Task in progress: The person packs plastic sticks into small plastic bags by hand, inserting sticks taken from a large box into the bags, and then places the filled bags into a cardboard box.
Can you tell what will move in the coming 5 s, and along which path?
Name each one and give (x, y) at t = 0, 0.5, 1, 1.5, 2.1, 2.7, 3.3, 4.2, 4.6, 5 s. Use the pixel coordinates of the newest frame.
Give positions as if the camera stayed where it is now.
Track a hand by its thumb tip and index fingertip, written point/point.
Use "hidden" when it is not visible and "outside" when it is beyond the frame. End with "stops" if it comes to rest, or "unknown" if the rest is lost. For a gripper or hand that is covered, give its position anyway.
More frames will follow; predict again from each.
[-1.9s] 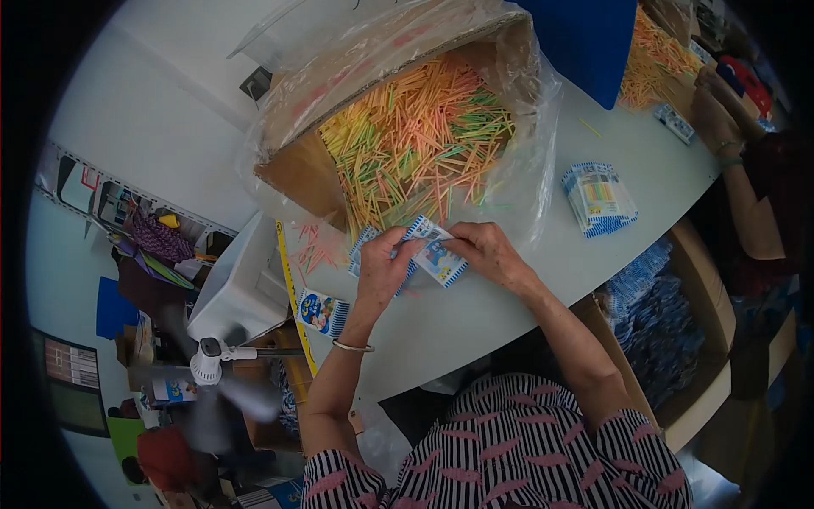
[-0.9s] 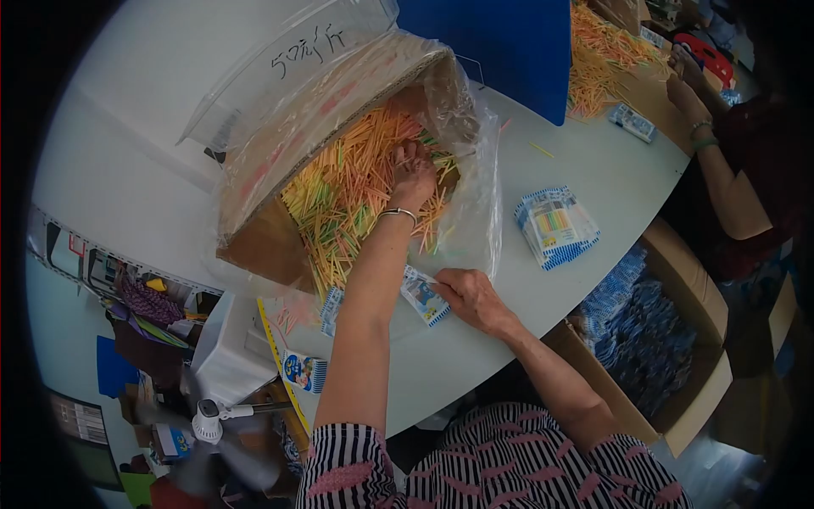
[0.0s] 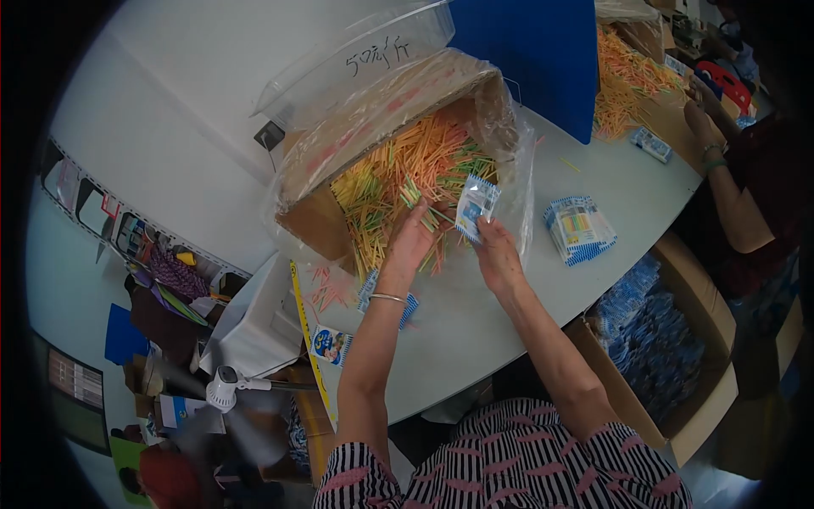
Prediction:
small blue and white plastic bag: (476, 209) (464, 207) (457, 203) (456, 212) (451, 268) (455, 273) (451, 264) (470, 247) (495, 225) (491, 231)
bunch of green and yellow plastic sticks: (417, 204) (427, 223) (434, 228) (408, 224) (408, 221) (410, 237) (448, 269) (473, 253) (498, 233) (493, 241)
left hand: (424, 202)/(433, 197) (447, 226)/(443, 213) (453, 228)/(455, 216) (418, 219)/(421, 210) (417, 213)/(434, 218) (429, 235)/(440, 233) (445, 251)/(446, 226) (443, 245)/(438, 225) (429, 251)/(428, 246) (432, 266)/(434, 257)
right hand: (478, 216)/(471, 220) (464, 214)/(458, 210) (462, 211)/(456, 208) (466, 212)/(461, 209) (458, 266)/(453, 265) (461, 272)/(457, 270) (460, 267)/(452, 263) (471, 260)/(467, 257) (499, 229)/(493, 234) (493, 237)/(488, 241)

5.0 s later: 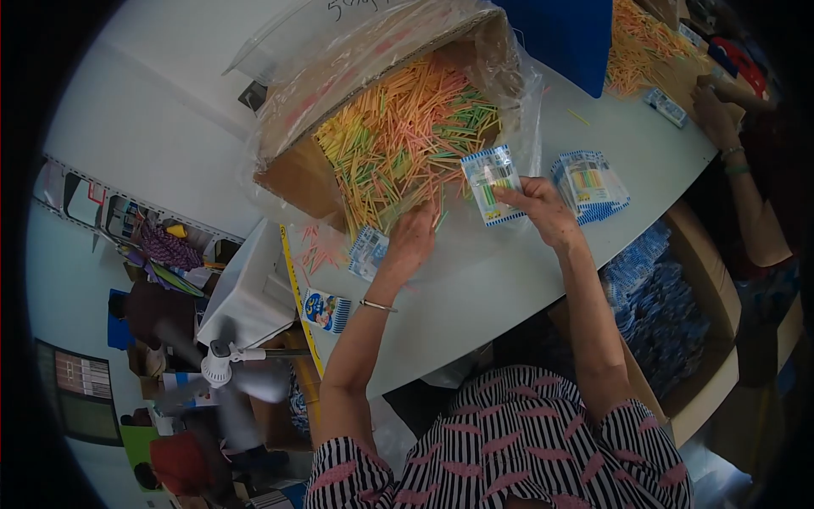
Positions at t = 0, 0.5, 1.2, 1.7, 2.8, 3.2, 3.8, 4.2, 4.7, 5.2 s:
small blue and white plastic bag: (493, 185) (484, 198) (464, 232) (466, 237) (469, 229) (582, 175) (588, 181) (593, 182) (602, 199) (600, 216)
stack of filled blue and white bags: (590, 187) (590, 187) (590, 187) (590, 187) (590, 187) (590, 187) (592, 189) (597, 189) (610, 205) (614, 213)
bunch of green and yellow plastic sticks: (496, 195) (485, 208) (468, 240) (469, 244) (473, 238) (582, 183) (590, 191) (595, 192) (604, 218) hidden
a few orange plastic sticks: hidden (434, 193) (428, 175) (444, 197) (469, 232) hidden hidden hidden hidden hidden
left hand: (428, 222)/(430, 212) (433, 222)/(436, 206) (437, 184)/(420, 147) (442, 201)/(434, 178) (462, 222)/(458, 197) (504, 212)/(498, 189) (582, 184)/(571, 187) (584, 198)/(577, 186) (597, 212)/(583, 181) (595, 235)/(589, 190)
right hand: (496, 190)/(490, 195) (486, 208)/(479, 206) (469, 240)/(466, 243) (471, 244)/(464, 244) (474, 231)/(466, 235) (585, 182)/(583, 179) (592, 188)/(610, 166) (590, 193)/(597, 177) (607, 215)/(625, 180) (593, 234)/(622, 186)

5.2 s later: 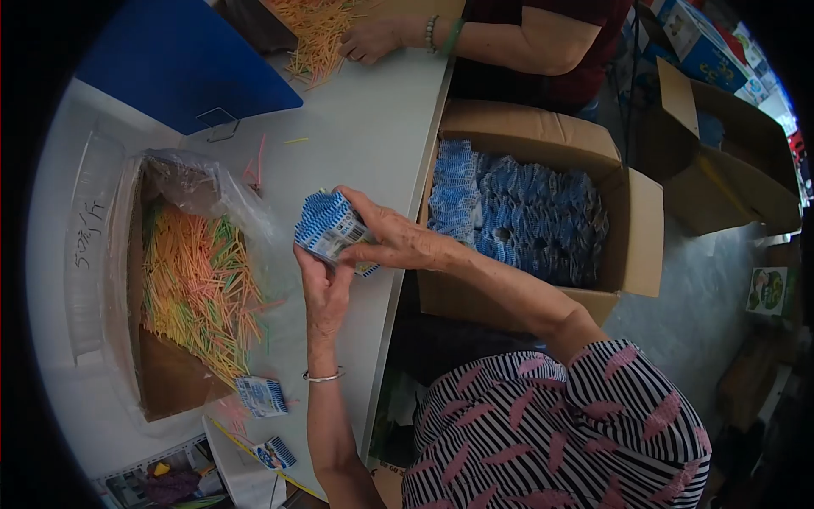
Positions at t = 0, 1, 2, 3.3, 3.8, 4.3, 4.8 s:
small blue and white plastic bag: (261, 396) (261, 396) (262, 394) (279, 397) (280, 354) (280, 353) (281, 361)
stack of filled blue and white bags: (334, 232) (482, 159) hidden hidden hidden hidden hidden
left hand: (352, 254)/(318, 220) (485, 171)/(482, 134) (262, 401)/(238, 399) (258, 409)/(254, 408) (236, 365)/(243, 364) (190, 262)/(185, 262) (160, 273)/(147, 265)
right hand: (343, 261)/(337, 186) (496, 179)/(505, 147) (223, 498)/(141, 266) (267, 399)/(269, 393) (274, 355)/(282, 355) (272, 348)/(279, 348) (271, 347)/(276, 343)

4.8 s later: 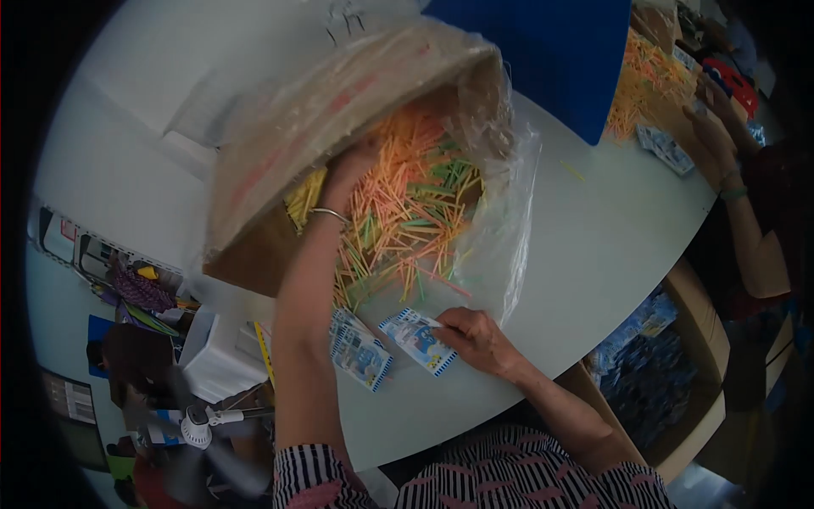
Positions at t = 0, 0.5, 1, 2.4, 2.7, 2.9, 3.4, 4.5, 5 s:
bunch of orange plastic sticks: hidden hidden hidden hidden hidden hidden hidden (352, 299) (379, 314)
left hand: (337, 142)/(329, 122) (270, 114)/(292, 105) (281, 94)/(293, 88) (292, 165)/(322, 161) (356, 150)/(334, 139) (365, 154)/(349, 149) (344, 176)/(337, 174) (357, 316)/(358, 324) (381, 334)/(370, 331)

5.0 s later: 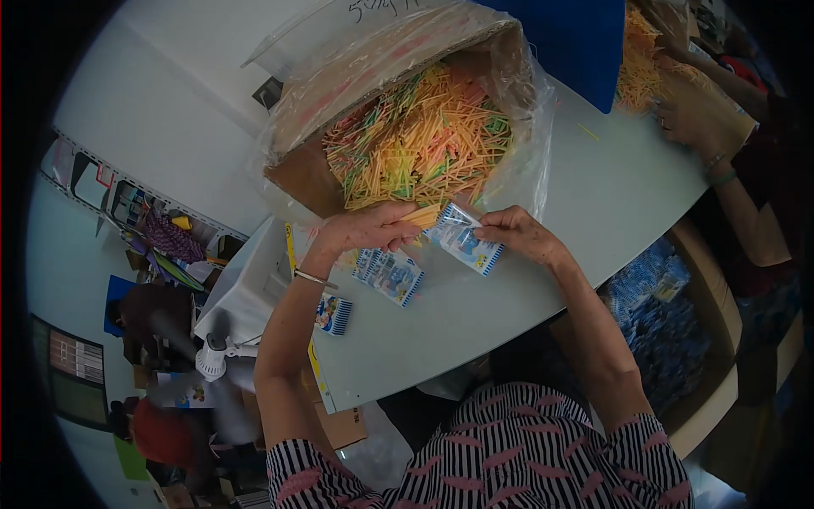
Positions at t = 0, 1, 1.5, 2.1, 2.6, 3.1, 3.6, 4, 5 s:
small blue and white plastic bag: (466, 238) (459, 232) (462, 227) (465, 217) (459, 222) (467, 224) (474, 223) (475, 223) (608, 203)
bunch of orange plastic sticks: (421, 216) (429, 202) (429, 196) (463, 217) (459, 230) (469, 230) (476, 233) (479, 233) (611, 204)
left hand: (421, 232)/(410, 234) (419, 205)/(425, 198) (409, 186)/(411, 179) (442, 184)/(454, 176) (450, 205)/(456, 182) (468, 217)/(473, 187) (463, 224)/(470, 189) (466, 223)/(471, 190) (388, 282)/(367, 255)
right hand: (476, 234)/(468, 237) (473, 228)/(465, 230) (477, 223)/(469, 229) (479, 216)/(469, 220) (470, 226)/(458, 223) (465, 241)/(457, 235) (468, 238)/(462, 230) (473, 238)/(467, 230) (406, 276)/(411, 252)

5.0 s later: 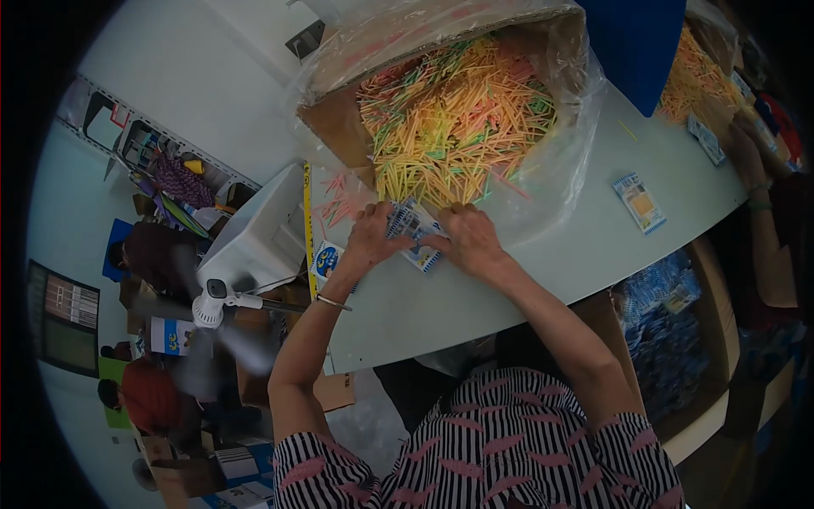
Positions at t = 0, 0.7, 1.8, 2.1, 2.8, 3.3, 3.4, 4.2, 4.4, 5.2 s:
small blue and white plastic bag: (417, 235) (454, 218) (496, 226) (498, 220) (519, 186) (520, 185) (520, 185) (522, 140) (514, 129) (506, 123)
bunch of yellow plastic sticks: hidden hidden hidden hidden hidden hidden (455, 118) (462, 109) (463, 119) (441, 107)
left hand: (410, 244)/(391, 214) (434, 209)/(428, 208) (483, 211)/(474, 203) (491, 197)/(474, 199) (474, 130)/(468, 114) (470, 126)/(461, 103) (471, 126)/(461, 105) (469, 111)/(479, 119) (480, 124)/(484, 119) (456, 106)/(468, 108)
right hand: (432, 240)/(440, 216) (465, 225)/(469, 222) (512, 230)/(509, 225) (508, 220)/(507, 221) (532, 190)/(536, 203) (531, 191)/(534, 197) (530, 192)/(533, 198) (522, 146)/(511, 143) (508, 132)/(498, 124) (516, 129)/(510, 128)

